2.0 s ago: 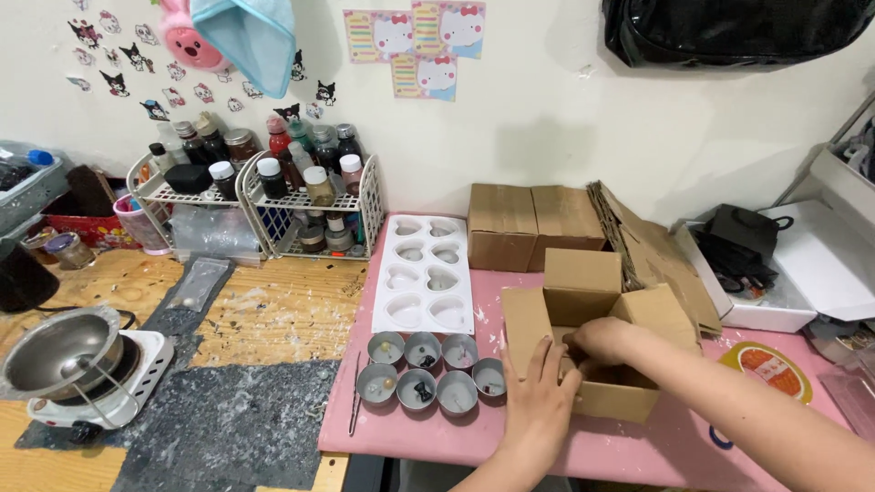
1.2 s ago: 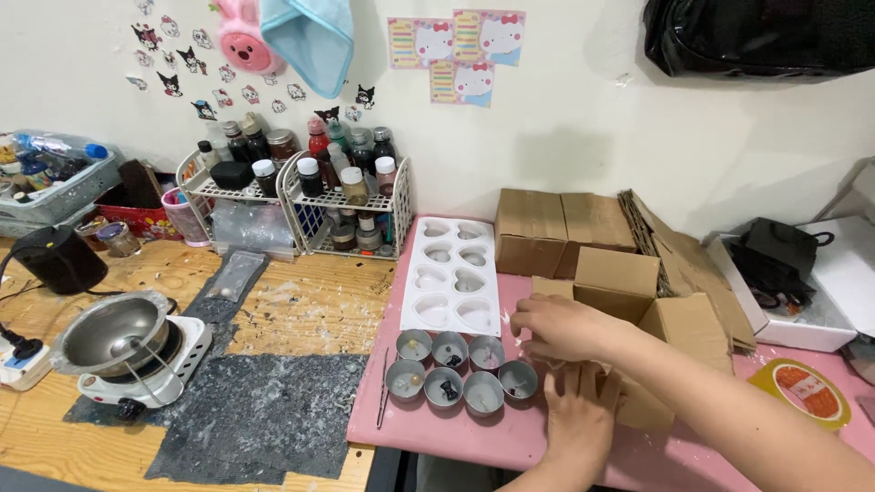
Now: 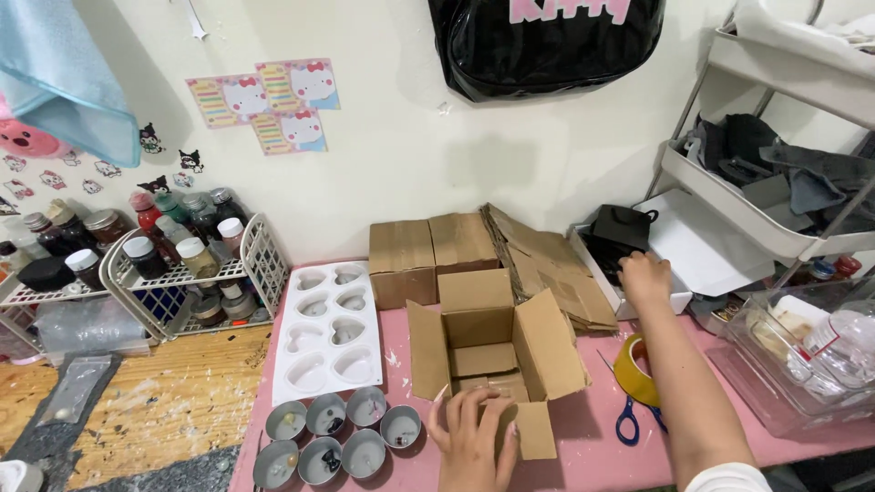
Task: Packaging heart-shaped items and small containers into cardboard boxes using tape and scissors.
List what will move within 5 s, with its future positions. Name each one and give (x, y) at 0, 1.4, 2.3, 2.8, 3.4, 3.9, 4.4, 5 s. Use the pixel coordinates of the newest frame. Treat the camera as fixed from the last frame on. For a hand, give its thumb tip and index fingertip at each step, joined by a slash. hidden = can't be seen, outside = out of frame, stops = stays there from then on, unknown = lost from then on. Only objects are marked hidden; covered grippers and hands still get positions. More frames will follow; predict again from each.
small cardboard box with flaps: (489, 358) (487, 369) (510, 380) (487, 361) stops
small black gift bag: (611, 256) (375, 392) (403, 369) (369, 370) (381, 362) (370, 352) stops
left hand: (512, 430)/(506, 402) (390, 369)/(401, 358) (405, 338)/(407, 339) (336, 338)/(341, 324) (334, 356)/(313, 318) (357, 342)/(346, 308) (360, 354)/(343, 308) (349, 326)/(344, 322)
right hand: (622, 274)/(624, 266) (412, 406)/(411, 387) (442, 442)/(430, 382) (365, 356)/(355, 328) (378, 357)/(379, 342) (376, 311)/(392, 312) (372, 306)/(383, 305) (365, 321)/(371, 311)

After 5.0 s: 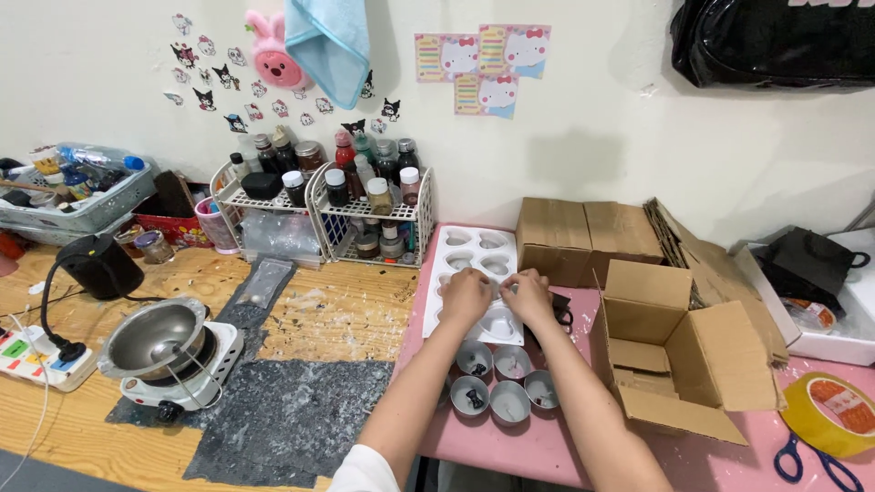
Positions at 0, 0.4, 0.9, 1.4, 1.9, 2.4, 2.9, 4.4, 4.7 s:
small black gift bag: (555, 312) (555, 312) (555, 312) (555, 312) (554, 317) (577, 306) (562, 315) (558, 299) (552, 304)
grey heart-shaped candle: (495, 291) (489, 287) (489, 282) (493, 276) (561, 274) (595, 282) (582, 282) hidden hidden
left hand: (491, 290)/(485, 285) (468, 287)/(472, 268) (475, 282)/(475, 270) (472, 266)/(474, 271) (539, 320)/(534, 301) (560, 294)/(559, 290) (547, 301)/(543, 291) (447, 268)/(429, 257) (451, 267)/(427, 262)
right hand: (500, 290)/(508, 282) (499, 283)/(506, 285) (493, 281)/(499, 280) (504, 266)/(511, 264) (565, 280)/(565, 269) (595, 285)/(607, 275) (585, 283)/(598, 273) (556, 302)/(573, 288) (557, 290)/(572, 267)

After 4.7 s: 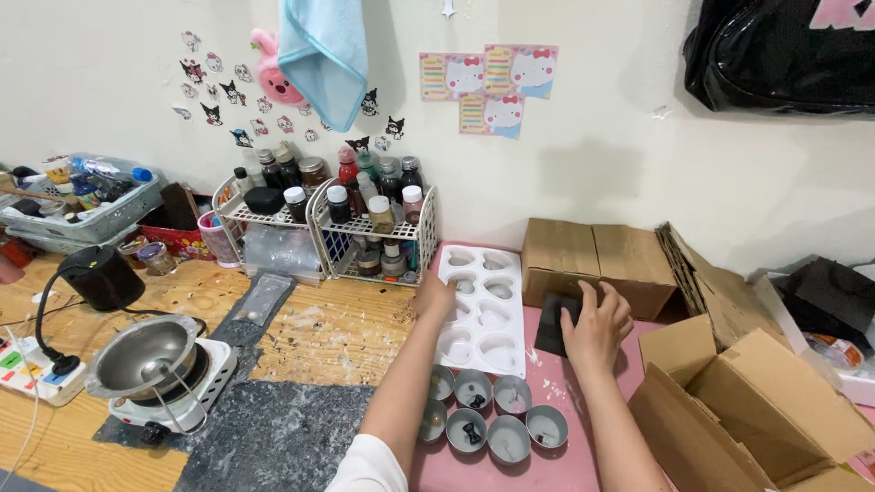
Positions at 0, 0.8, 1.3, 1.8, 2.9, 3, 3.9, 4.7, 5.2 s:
small black gift bag: (556, 325) (570, 325) (570, 325) (570, 325) (570, 325) (570, 325) (570, 325) (566, 336) (554, 351)
grey heart-shaped candle: (462, 284) (455, 276) (453, 281) (458, 281) (463, 266) (458, 263) (537, 299) (606, 313) (569, 326)
left hand: (455, 282)/(430, 276) (443, 269)/(432, 272) (445, 276)/(427, 273) (446, 275)/(433, 272) (444, 265)/(433, 252) (461, 259)/(450, 258) (523, 283)/(526, 282) (535, 334)/(554, 324) (523, 360)/(536, 357)
right hand: (563, 310)/(578, 287) (459, 287)/(461, 262) (458, 282)/(450, 273) (465, 286)/(450, 278) (467, 258)/(465, 253) (464, 262)/(462, 256) (538, 304)/(539, 293) (616, 320)/(617, 317) (574, 330)/(581, 320)

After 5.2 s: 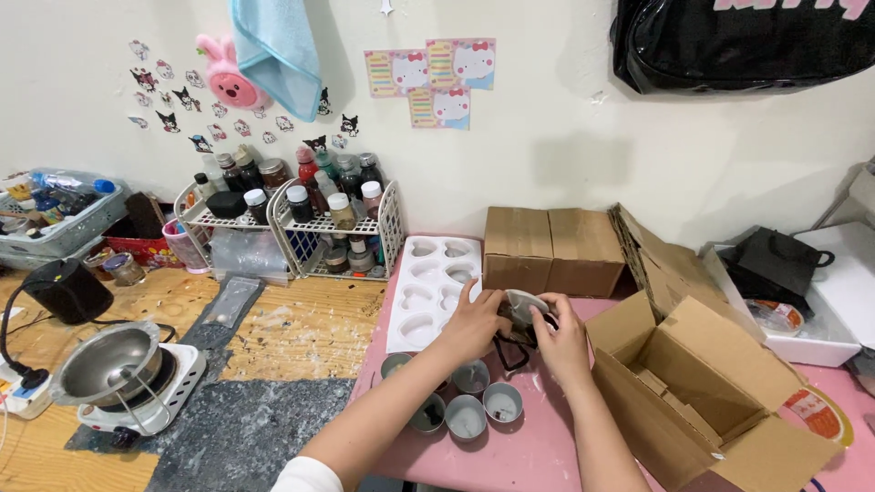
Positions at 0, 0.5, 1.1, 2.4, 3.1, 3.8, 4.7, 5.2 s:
small cardboard box with flaps: (692, 390) (692, 390) (692, 390) (692, 390) (638, 411) (628, 389) (631, 378) (639, 377)
small black gift bag: (518, 332) (517, 327) (517, 319) (728, 326) (627, 402) (611, 382) (604, 370) (623, 364)
small round candle tin: (466, 417) (466, 417) (466, 417) (466, 417) (466, 417) (466, 417) (466, 417) (484, 437)
left hand: (490, 344)/(502, 340) (489, 341)/(502, 338) (493, 338)/(505, 332) (626, 404)/(624, 337) (662, 491)/outside (639, 485)/(653, 454) (629, 479)/(643, 447) (644, 491)/(655, 437)
right hand: (533, 310)/(540, 300) (525, 308)/(530, 297) (529, 293)/(526, 293) (755, 349)/(787, 305) (651, 383)/(653, 369) (622, 377)/(614, 354) (619, 373)/(643, 362) (506, 472)/(486, 416)

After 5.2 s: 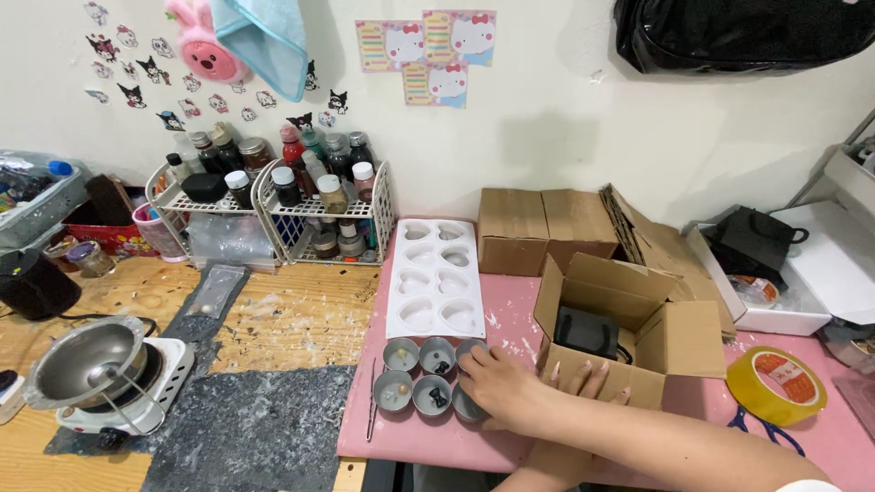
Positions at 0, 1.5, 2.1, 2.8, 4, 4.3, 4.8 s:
small cardboard box with flaps: (610, 338) (613, 326) (630, 340) (627, 352) (618, 342) (618, 344) (619, 336)
small round candle tin: (468, 402) (638, 337) (638, 337) hidden hidden hidden hidden
left hand: (616, 439)/(626, 390) (577, 383)/(520, 338) (590, 316)/(588, 314) (579, 303)/(588, 287) (617, 356)/(600, 295) (616, 345)/(618, 310) (606, 386)/(611, 315)
right hand: (490, 432)/(469, 381) (691, 341)/(733, 300) (714, 377)/(670, 335) (674, 368)/(670, 353) (639, 335)/(633, 317) (635, 348)/(624, 330) (632, 364)/(629, 333)

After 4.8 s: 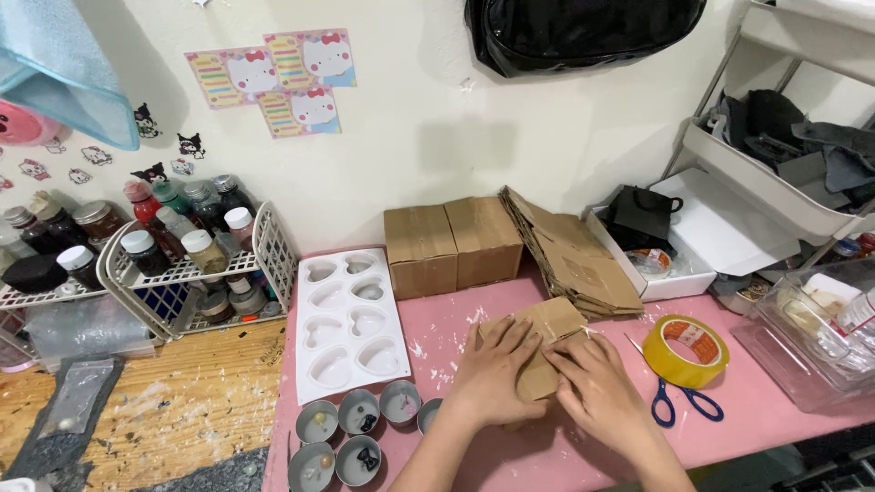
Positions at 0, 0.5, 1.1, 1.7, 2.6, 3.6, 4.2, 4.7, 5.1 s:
small cardboard box with flaps: (544, 358) (540, 358) (541, 354) (539, 352) (537, 354) (541, 352) (533, 346) (524, 340) (511, 345)
left hand: (542, 414)/(534, 336) (541, 408)/(536, 336) (549, 403)/(536, 336) (550, 406)/(535, 361) (561, 400)/(536, 356) (548, 390)/(541, 345) (517, 391)/(524, 335) (488, 366)/(502, 322) (495, 336)/(479, 302)
right hand: (561, 385)/(553, 353) (544, 383)/(540, 353) (553, 398)/(544, 372) (570, 373)/(558, 347) (569, 372)/(558, 351) (554, 382)/(554, 348) (578, 336)/(570, 315) (561, 358)/(582, 328) (528, 382)/(534, 336)

